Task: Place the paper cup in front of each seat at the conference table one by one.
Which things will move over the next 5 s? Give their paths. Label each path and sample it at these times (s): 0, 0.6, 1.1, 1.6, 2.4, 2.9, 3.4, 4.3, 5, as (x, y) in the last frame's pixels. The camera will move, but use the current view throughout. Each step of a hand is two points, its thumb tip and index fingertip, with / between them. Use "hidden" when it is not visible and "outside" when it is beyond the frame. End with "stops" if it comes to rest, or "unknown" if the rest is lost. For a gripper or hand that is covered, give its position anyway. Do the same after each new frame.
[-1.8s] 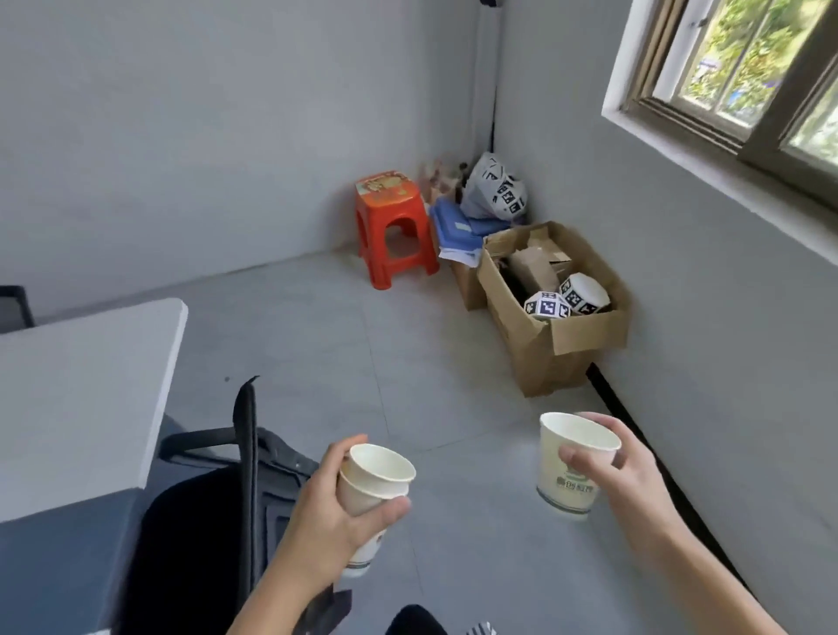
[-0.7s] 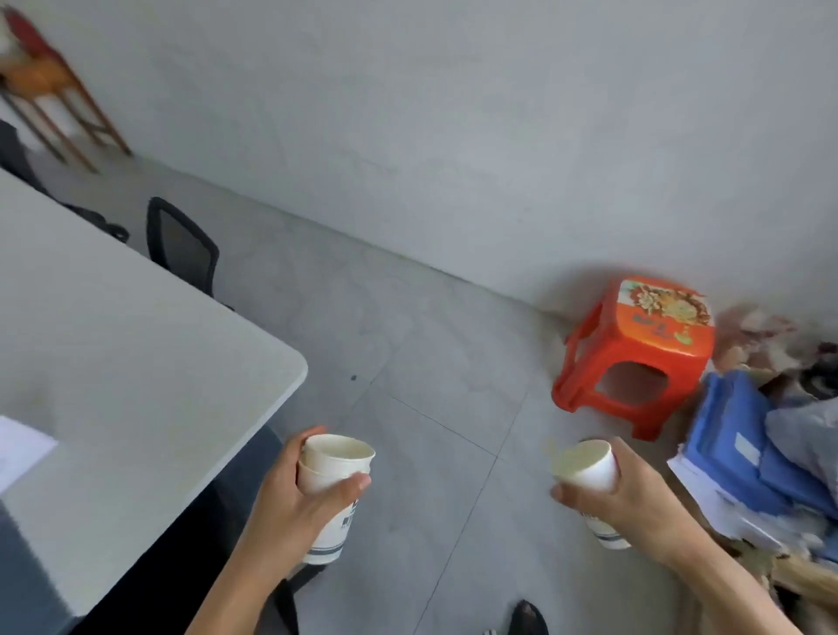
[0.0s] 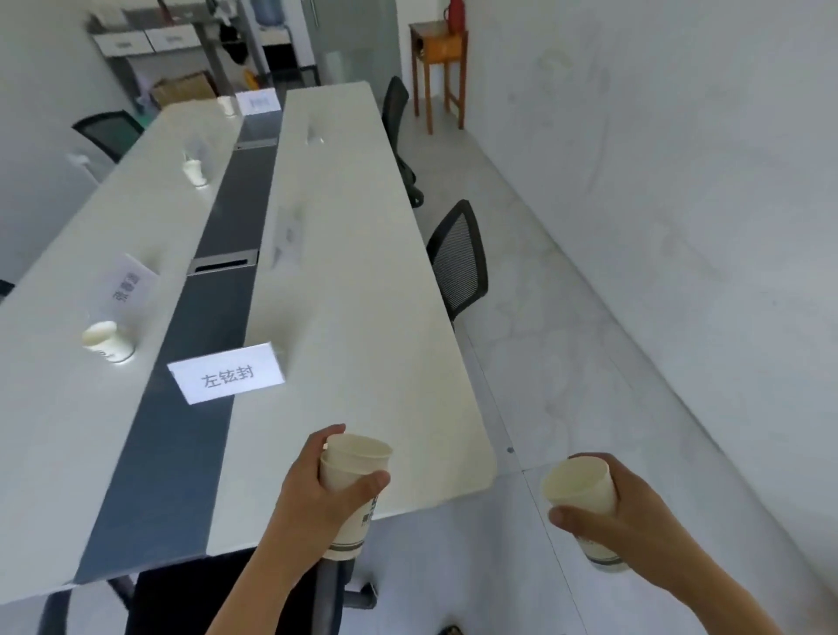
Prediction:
white paper cup with green logo: (587, 508) (419, 323) (309, 313) (313, 328) stops
white paper cup with green logo: (356, 458) (300, 386) (237, 427) (236, 388) (467, 310) (574, 256) (594, 157) (543, 119) (436, 92)
white paper cup with green logo: (348, 509) (313, 418) (253, 451) (243, 408) (455, 322) (556, 276) (563, 185) (487, 135) (407, 116)
left hand: (387, 476)/(352, 429) (330, 386)/(283, 374) (268, 416)/(225, 424) (261, 381)/(225, 384) (492, 331)/(458, 295) (590, 283)/(561, 257) (583, 192)/(567, 176) (499, 128)/(476, 132) (410, 110)/(392, 114)
right hand: (551, 527)/(563, 475) (404, 333)/(408, 313) (302, 327)/(308, 305) (311, 345)/(315, 318) (475, 305)/(478, 308) (595, 247)/(575, 253) (602, 160)/(594, 159) (537, 120)/(534, 123) (436, 92)/(429, 99)

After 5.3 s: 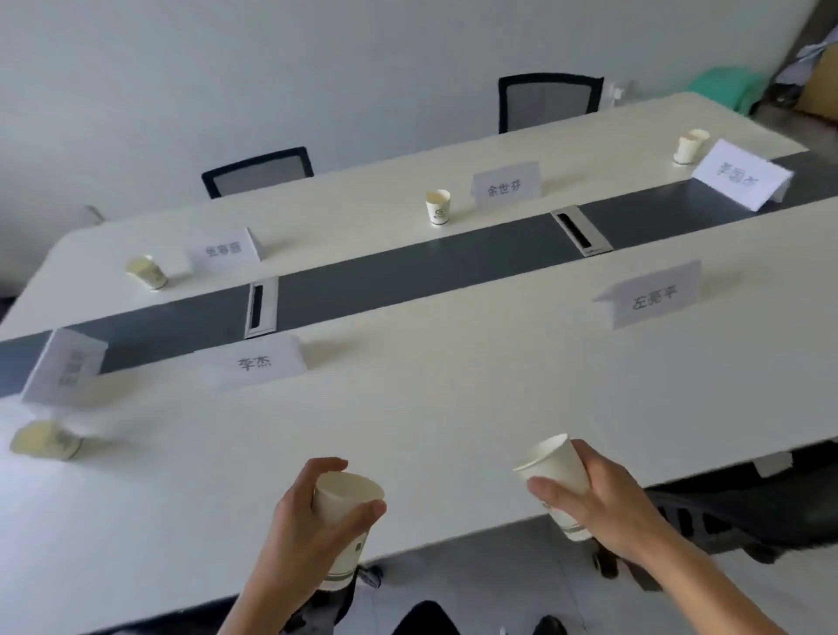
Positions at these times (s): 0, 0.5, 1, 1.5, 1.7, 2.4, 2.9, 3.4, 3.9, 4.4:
white paper cup with green logo: (559, 483) (397, 339) (348, 310) (353, 320) stops
white paper cup with green logo: (343, 526) (261, 468) (248, 387) (265, 341) (277, 339) (509, 450) outside hidden outside outside
left hand: (381, 516)/(355, 471) (284, 435)/(263, 426) (255, 379)/(249, 359) (280, 333)/(260, 320) (293, 332)/(277, 317) (506, 489)/(511, 432) (782, 598)/(806, 592) outside outside outside
right hand: (533, 485)/(544, 465) (374, 337)/(392, 326) (335, 324)/(351, 299) (347, 336)/(364, 291) (362, 321)/(376, 284) (509, 473)/(519, 442) outside unknown

